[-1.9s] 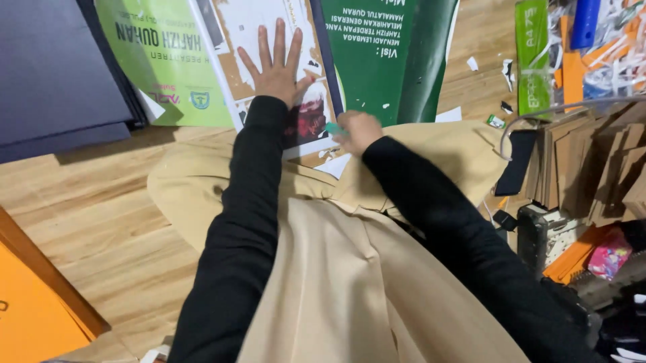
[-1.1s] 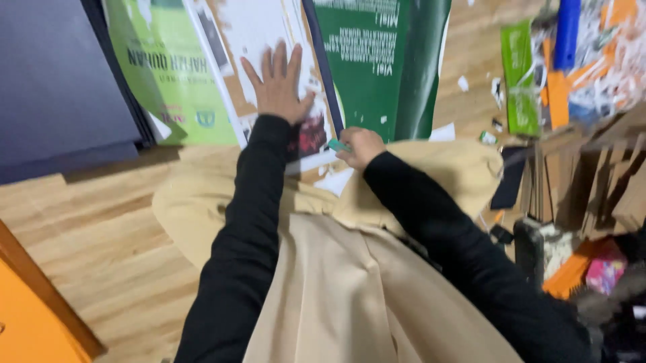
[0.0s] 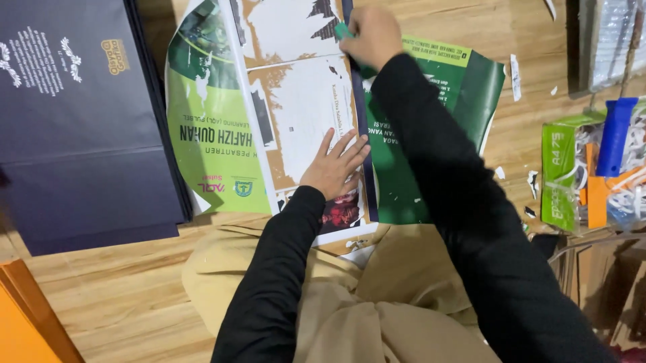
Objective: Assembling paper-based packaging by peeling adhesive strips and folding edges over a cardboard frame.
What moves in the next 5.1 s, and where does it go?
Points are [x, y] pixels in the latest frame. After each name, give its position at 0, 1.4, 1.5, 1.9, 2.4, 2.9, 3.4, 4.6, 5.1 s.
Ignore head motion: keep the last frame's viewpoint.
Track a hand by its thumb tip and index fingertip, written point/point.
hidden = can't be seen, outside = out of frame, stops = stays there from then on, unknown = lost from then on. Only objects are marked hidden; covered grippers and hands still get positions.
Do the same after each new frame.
cardboard panel wrapped in navy paper: [305, 101] [314, 114] [316, 113] [317, 115] [302, 112] [294, 100] [299, 111] [296, 111] [294, 113]
small teal creasing tool: [343, 32] [400, 36] [400, 38] [372, 19] [365, 90] [346, 117] [343, 21] [340, 32] [344, 83]
left hand: [358, 174]/[367, 144] [358, 40]/outside [359, 40]/outside [335, 35]/outside [341, 107]/[337, 68] [354, 165]/[324, 115] [360, 175]/[329, 121] stops
right hand: [351, 31]/[359, 27] [402, 38]/[408, 33] [401, 37]/[407, 32] [372, 26]/[381, 19] [362, 104]/[375, 103] [345, 127]/[354, 121] [342, 33]/[348, 27] [339, 38]/[347, 33] [344, 89]/[353, 87]

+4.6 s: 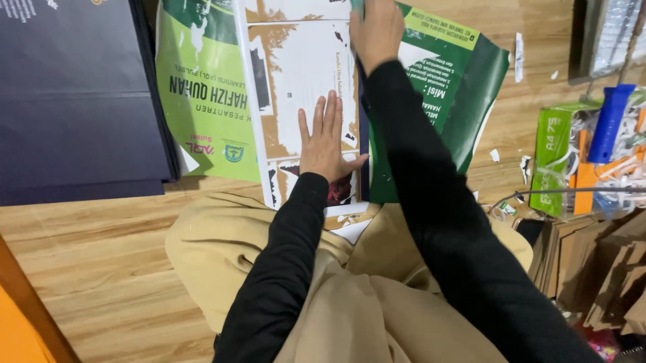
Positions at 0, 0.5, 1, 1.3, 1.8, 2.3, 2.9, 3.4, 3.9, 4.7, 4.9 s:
cardboard panel wrapped in navy paper: [305, 89] [303, 91] [303, 90] [302, 91] [310, 115] [305, 103] [293, 80] [306, 91] [306, 105] [288, 73] [278, 64]
small teal creasing tool: [357, 6] [359, 62] [357, 113] [356, 142] [361, 193] [435, 162] [445, 158] hidden hidden hidden hidden
left hand: [363, 161]/[335, 102] [364, 159]/[334, 101] [360, 158]/[331, 99] [348, 150]/[328, 97] [326, 182]/[328, 129] [341, 138]/[364, 121] [369, 141]/[366, 137] [344, 183]/[362, 183] [339, 187]/[358, 188] [339, 171]/[350, 171] [333, 168]/[348, 162]
right hand: [356, 13]/[365, 7] [358, 68]/[367, 66] unknown

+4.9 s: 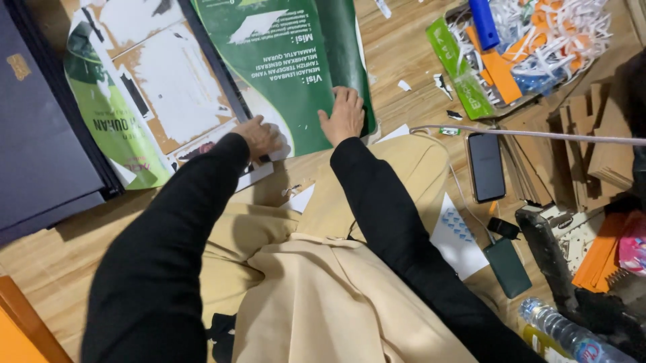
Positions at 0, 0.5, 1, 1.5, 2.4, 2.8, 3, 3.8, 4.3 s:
cardboard panel wrapped in navy paper: [170, 86] [187, 83] [210, 80] [211, 81] [206, 80] [205, 85] [206, 87] stops
small teal creasing tool: hidden hidden hidden [335, 107] [335, 107] [305, 88] [279, 98] [319, 98] [315, 91]
right hand: [320, 113]/[334, 92] [343, 79]/[345, 70] [316, 128]/[310, 106] [285, 121]/[289, 100] [293, 123]/[297, 101] [311, 103]/[311, 89] [290, 111]/[288, 99] [324, 113]/[326, 103] [317, 102]/[320, 93]

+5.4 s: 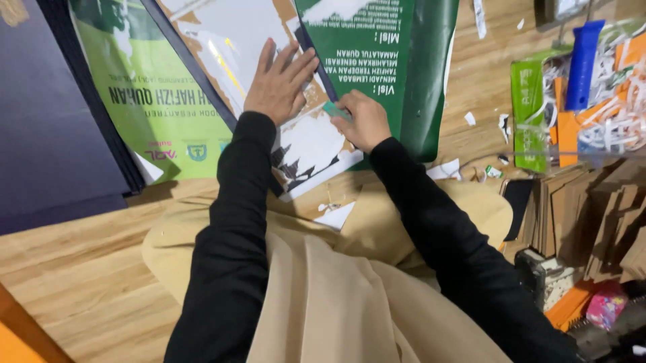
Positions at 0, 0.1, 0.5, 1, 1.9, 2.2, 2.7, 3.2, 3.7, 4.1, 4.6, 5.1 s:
small teal creasing tool: [333, 110] [339, 88] [337, 103] [347, 150] [321, 94] [317, 74] [311, 37] [308, 66] [297, 33] [299, 31] [342, 39] [343, 44]
left hand: [302, 94]/[314, 60] [302, 94]/[314, 61] [305, 92]/[314, 61] [303, 88]/[314, 57] [294, 77]/[309, 39] [288, 63]/[296, 29] [288, 58]/[291, 29] [283, 46]/[285, 7] [280, 43]/[282, 11] [278, 42]/[279, 10] [293, 65]/[308, 30] [293, 61]/[299, 36]
right hand: [336, 121]/[340, 109] [339, 103]/[346, 95] [344, 115]/[346, 104] [355, 151]/[356, 143] [328, 101]/[331, 95] [328, 73]/[334, 69] [319, 56]/[324, 50] [316, 74]/[320, 65] [307, 47]/[316, 39] [309, 46]/[311, 37] [342, 47]/[352, 45] [343, 50]/[350, 46]

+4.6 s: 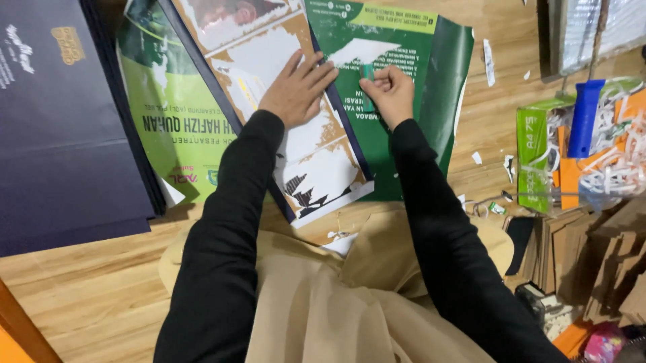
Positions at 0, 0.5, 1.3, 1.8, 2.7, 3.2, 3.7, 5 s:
cardboard panel wrapped in navy paper: [275, 96] [279, 96] [278, 94] [282, 96] [282, 93] [279, 102] [287, 92] [286, 97]
small teal creasing tool: [367, 79] [367, 83] [332, 115] [343, 99] [334, 57] [326, 49] [327, 64] [314, 16]
left hand: [318, 97]/[336, 67] [318, 94]/[326, 72] [314, 84]/[320, 76] [314, 80]/[312, 81] [302, 53]/[311, 30] [305, 49]/[307, 37] outside [293, 12]/outside
right hand: [364, 85]/[375, 84] [365, 88]/[373, 85] [338, 118]/[340, 111] [345, 109]/[350, 102] [337, 71]/[342, 65] [331, 62]/[337, 54] [333, 75]/[339, 68] [318, 27]/[324, 21]

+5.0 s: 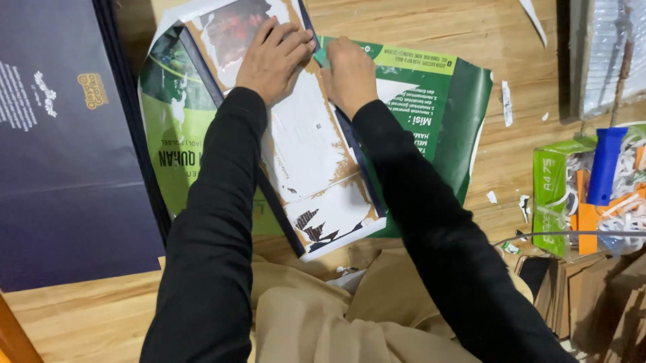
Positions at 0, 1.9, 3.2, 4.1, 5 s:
cardboard panel wrapped in navy paper: [293, 131] [285, 130] [293, 127] [276, 122] [279, 127]
small teal creasing tool: [322, 57] hidden outside [298, 29] [329, 67]
left hand: [302, 54]/[308, 41] [296, 51]/[301, 37] [300, 56]/[301, 21] [296, 130]/[267, 95] [296, 132]/[267, 96]
right hand: [326, 67]/[332, 63] [299, 0]/[308, 2] outside [308, 40]/[315, 33] [326, 73]/[332, 65]

